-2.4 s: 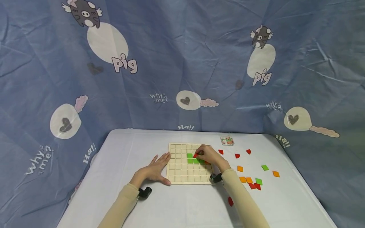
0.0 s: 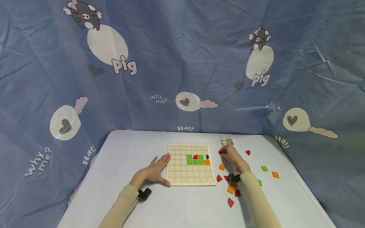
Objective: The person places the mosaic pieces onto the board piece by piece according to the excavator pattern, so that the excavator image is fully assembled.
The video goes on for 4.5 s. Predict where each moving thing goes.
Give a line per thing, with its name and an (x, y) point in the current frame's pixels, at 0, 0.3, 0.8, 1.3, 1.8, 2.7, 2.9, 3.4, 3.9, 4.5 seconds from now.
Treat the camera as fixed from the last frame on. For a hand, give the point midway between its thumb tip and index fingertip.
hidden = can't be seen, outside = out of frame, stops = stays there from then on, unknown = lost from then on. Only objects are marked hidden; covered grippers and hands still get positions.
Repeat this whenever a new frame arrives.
red quarter-circle tile: (221, 153) (221, 156) (222, 156) (222, 156) (206, 159) (191, 167) stops
right hand: (217, 153) (217, 156) (219, 154) (218, 157) (203, 160) (187, 168) (186, 169) (195, 165) (217, 167) (216, 167)

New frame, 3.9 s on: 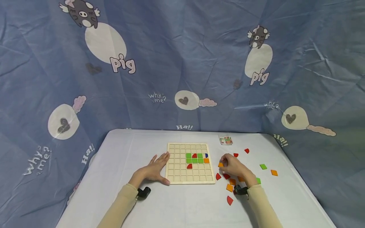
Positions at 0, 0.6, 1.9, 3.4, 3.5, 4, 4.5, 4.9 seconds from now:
orange square tile: (221, 165) (220, 164) (194, 166) stops
orange square tile: (238, 168) (238, 168) (238, 168) (237, 168) (236, 168) (215, 164) (201, 166) (200, 166)
right hand: (216, 165) (215, 165) (191, 166) (233, 169) (231, 168) (212, 165) (198, 167) (197, 167)

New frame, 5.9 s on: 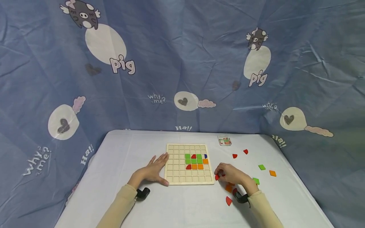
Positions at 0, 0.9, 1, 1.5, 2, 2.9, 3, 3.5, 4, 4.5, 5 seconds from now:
red quarter-circle tile: (217, 177) (219, 170) (219, 169) (209, 166) stops
red quarter-circle tile: (234, 156) (234, 156) (234, 156) (234, 156) (234, 156) (234, 156) (234, 156) (234, 156) (234, 154) (234, 155) (226, 159)
right hand: (213, 177) (214, 171) (214, 171) (204, 168) (202, 168) (216, 159) (221, 158) (231, 157) (230, 156) (230, 156) (222, 161)

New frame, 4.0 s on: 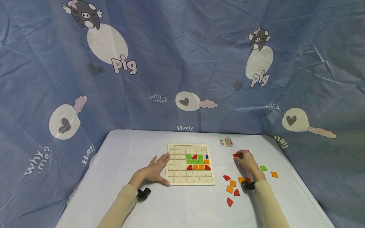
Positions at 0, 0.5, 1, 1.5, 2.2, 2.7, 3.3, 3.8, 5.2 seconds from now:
red quarter-circle tile: (236, 155) (235, 155) (228, 160) (212, 172) (209, 172) stops
orange square tile: (241, 180) (241, 180) (241, 180) (241, 180) (241, 180) (241, 180) (241, 180) hidden (219, 171)
right hand: (231, 157) (231, 157) (223, 161) (208, 173) (204, 174) (204, 174) (204, 173) (216, 174) (214, 172)

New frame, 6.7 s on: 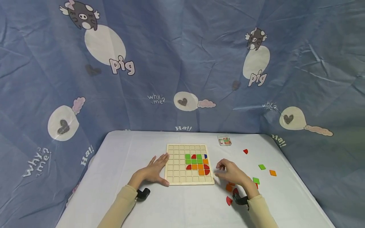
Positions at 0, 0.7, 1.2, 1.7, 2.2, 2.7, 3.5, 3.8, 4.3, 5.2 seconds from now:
orange square tile: hidden (246, 178) (240, 176) (209, 170) (195, 172) stops
right hand: (213, 172) (242, 180) (236, 178) (205, 171) (191, 172) (191, 172) (211, 166) (220, 175) (220, 172) (220, 171)

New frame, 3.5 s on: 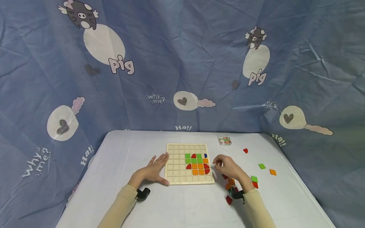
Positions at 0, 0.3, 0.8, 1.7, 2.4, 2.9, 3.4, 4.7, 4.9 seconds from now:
red quarter-circle tile: (225, 177) (225, 176) (225, 171) (224, 169) (199, 168) (189, 171) stops
right hand: (211, 166) (219, 175) (220, 172) (220, 171) (195, 169) (184, 172) (184, 172) (242, 152) (242, 152)

